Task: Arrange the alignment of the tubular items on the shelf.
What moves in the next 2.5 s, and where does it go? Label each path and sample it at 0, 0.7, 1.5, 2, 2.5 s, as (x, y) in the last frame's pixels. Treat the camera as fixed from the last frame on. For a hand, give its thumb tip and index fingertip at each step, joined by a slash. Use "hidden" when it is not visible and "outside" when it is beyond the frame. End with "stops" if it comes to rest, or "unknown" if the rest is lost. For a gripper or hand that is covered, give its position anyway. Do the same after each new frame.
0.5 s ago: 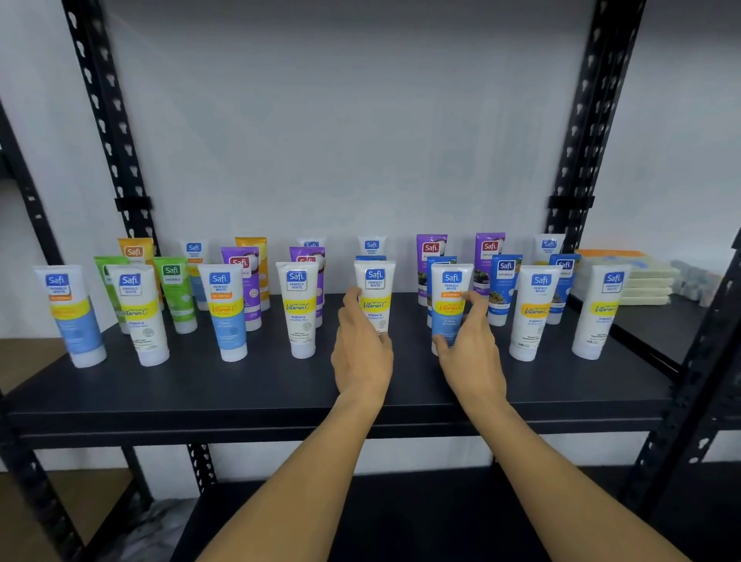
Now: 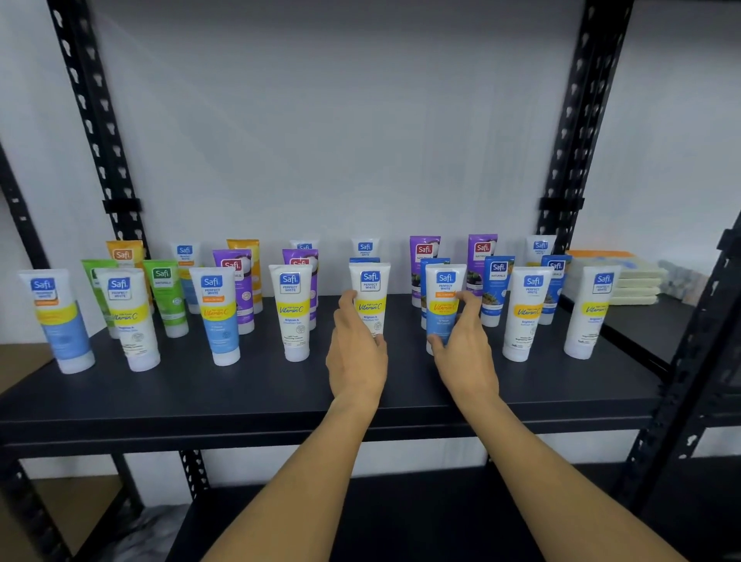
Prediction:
left hand: (377, 336)/(351, 293) (381, 338)/(349, 293) (465, 375)/(430, 352) stops
right hand: (432, 338)/(458, 295) (430, 333)/(460, 295) (517, 334)/(562, 295) (515, 340)/(548, 299) (514, 340)/(545, 301)

